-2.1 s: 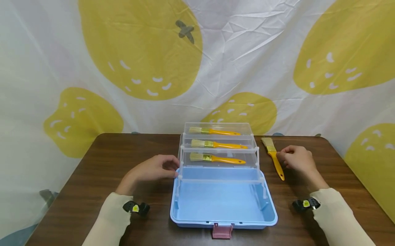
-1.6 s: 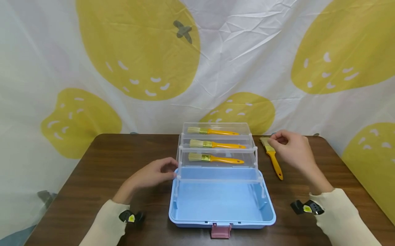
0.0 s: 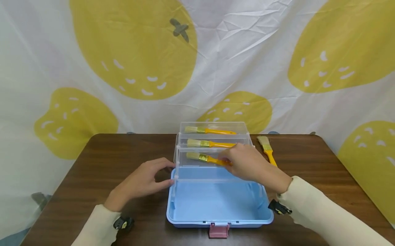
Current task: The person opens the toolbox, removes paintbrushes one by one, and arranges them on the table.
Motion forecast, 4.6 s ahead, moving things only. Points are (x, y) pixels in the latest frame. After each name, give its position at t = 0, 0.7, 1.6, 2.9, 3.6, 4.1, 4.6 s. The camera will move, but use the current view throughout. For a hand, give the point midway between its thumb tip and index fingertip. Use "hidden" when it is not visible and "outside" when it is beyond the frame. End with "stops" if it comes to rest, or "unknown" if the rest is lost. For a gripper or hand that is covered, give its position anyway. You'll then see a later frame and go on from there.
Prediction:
narrow yellow paintbrush: (214, 160) (213, 161) (213, 164) (255, 147) (274, 148) (283, 153) (284, 155)
right hand: (222, 161) (220, 162) (223, 165) (261, 152) (275, 155) (284, 159) (286, 159)

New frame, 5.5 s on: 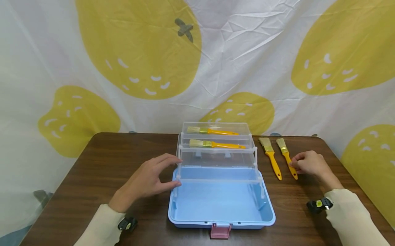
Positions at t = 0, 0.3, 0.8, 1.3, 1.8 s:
right hand: (289, 161) (290, 162) (290, 158) (275, 145) (257, 139)

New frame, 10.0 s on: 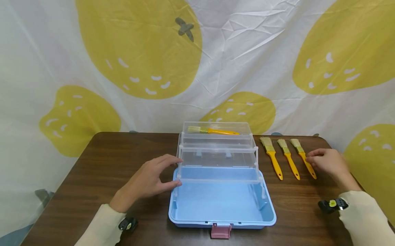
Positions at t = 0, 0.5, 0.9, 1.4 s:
right hand: (305, 156) (288, 146) (271, 142) unknown

